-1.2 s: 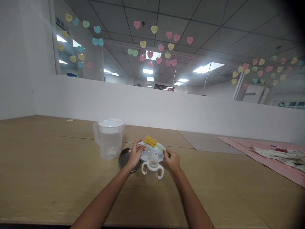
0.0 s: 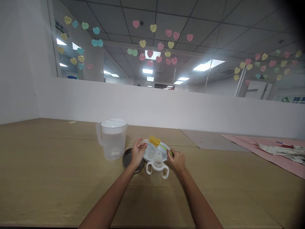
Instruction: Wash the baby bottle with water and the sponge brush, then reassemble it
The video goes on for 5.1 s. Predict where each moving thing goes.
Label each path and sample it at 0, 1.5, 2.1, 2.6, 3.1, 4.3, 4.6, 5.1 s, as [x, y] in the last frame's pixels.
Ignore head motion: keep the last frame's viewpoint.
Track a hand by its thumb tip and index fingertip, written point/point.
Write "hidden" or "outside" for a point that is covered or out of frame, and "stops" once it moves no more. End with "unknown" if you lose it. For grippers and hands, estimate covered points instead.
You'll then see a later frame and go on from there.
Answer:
yellow sponge brush with green handle: [163, 147] [168, 146] [168, 146] [170, 149] [170, 148] [164, 145] [162, 145] [166, 148]
clear dome bottle cap: [151, 153] [151, 153] [151, 154] [152, 153] [151, 153] [150, 148] [149, 144] [152, 148]
left hand: [147, 144]/[143, 139] [134, 151]/[135, 150] [151, 153]/[149, 157] [151, 153]/[150, 155] [150, 153]/[151, 154] [151, 152]/[152, 146] [149, 149]/[148, 139] [153, 154]/[152, 144]
right hand: [168, 150]/[170, 155] [173, 145]/[175, 147] [172, 145]/[172, 146] [177, 148]/[178, 150] [180, 148]/[180, 149] unknown

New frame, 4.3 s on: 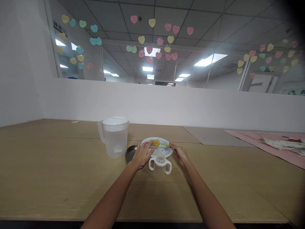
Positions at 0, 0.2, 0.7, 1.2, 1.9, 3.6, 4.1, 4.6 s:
yellow sponge brush with green handle: [166, 142] [164, 142] [168, 144] [168, 143] [175, 141] stops
clear dome bottle cap: [152, 145] [151, 140] [154, 145] [154, 144] [139, 141] [134, 152] stops
left hand: [153, 149]/[154, 143] [152, 146]/[150, 136] [156, 150]/[154, 140] [155, 150]/[154, 140] [141, 142]/[141, 134] [154, 152]/[154, 155] unknown

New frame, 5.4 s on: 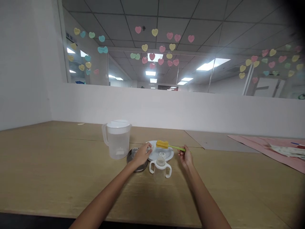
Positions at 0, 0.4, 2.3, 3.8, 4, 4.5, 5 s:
yellow sponge brush with green handle: [172, 146] [167, 147] [167, 148] [173, 150] [171, 151] [169, 153] [168, 153]
clear silicone nipple: [150, 148] [148, 148] [145, 150] [140, 155] [139, 156] [136, 157] [134, 158]
white screw collar ring: [162, 155] [162, 155] [162, 155] [162, 155] [162, 155] [156, 158] [155, 157]
left hand: [151, 150]/[152, 149] [150, 152]/[148, 144] [147, 151]/[147, 147] [138, 154]/[142, 155] [142, 156]/[146, 158] [153, 159]/[155, 156] [154, 160]/[157, 155]
right hand: [184, 146]/[182, 147] [177, 143]/[174, 147] [178, 142]/[175, 146] [179, 144]/[175, 149] [178, 144]/[174, 150] stops

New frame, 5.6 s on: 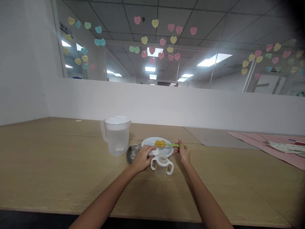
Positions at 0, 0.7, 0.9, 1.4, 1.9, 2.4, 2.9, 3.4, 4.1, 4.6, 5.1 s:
yellow sponge brush with green handle: [170, 144] [172, 142] [170, 141] [167, 144] [164, 146] [163, 145] [166, 143] [167, 143] [170, 143] stops
white screw collar ring: [154, 151] [149, 143] [150, 143] [149, 143] [152, 146] [145, 146] [146, 144] [148, 144] [139, 150] [133, 154] [134, 156]
left hand: [154, 155]/[157, 149] [149, 147]/[148, 139] [150, 148]/[149, 140] [151, 148]/[149, 140] [153, 150]/[151, 143] [149, 149]/[147, 138] [149, 148]/[145, 137] [148, 147]/[148, 140] [139, 152]/[135, 148] [138, 150]/[135, 149] [158, 160]/[158, 150]

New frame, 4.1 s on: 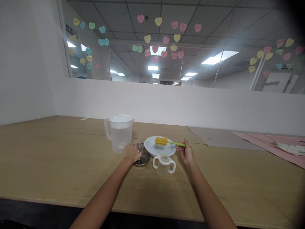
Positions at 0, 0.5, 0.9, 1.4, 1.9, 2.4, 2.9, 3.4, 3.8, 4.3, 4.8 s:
yellow sponge brush with green handle: [172, 142] [173, 142] [174, 141] [173, 141] [171, 140] [169, 141] [181, 140] [180, 149] [176, 150] stops
clear baby bottle with white handles: [163, 167] [163, 167] [163, 167] [163, 162] [146, 143] [150, 143] [143, 142] [159, 152] [167, 166] stops
white screw collar ring: [141, 149] [136, 152] stops
left hand: [141, 151]/[137, 146] [140, 148]/[137, 148] [160, 159]/[160, 149] [165, 161]/[160, 147] [156, 145]/[156, 135] [159, 146]/[161, 138] [151, 144]/[155, 139] [163, 152]/[156, 139] [170, 167]/[168, 152] [143, 145]/[143, 146] [142, 151]/[142, 151]

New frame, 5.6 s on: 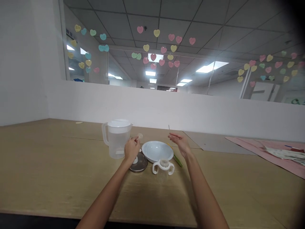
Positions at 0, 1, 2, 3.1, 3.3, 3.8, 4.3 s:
clear silicone nipple: [140, 137] [152, 142] [154, 151] [157, 147] stops
thin wire straw brush: [170, 132] [172, 139] [169, 138] [163, 141] [160, 144] hidden hidden
left hand: [138, 140]/[139, 137] [153, 145]/[154, 145] [157, 150]/[159, 152] [158, 148]/[160, 148] [158, 148]/[161, 147] stops
right hand: [170, 136]/[170, 134] [175, 136]/[174, 135] [166, 139]/[164, 143] [161, 143]/[160, 146] [158, 146]/[156, 147] [158, 145]/[156, 143] [160, 146]/[159, 147]

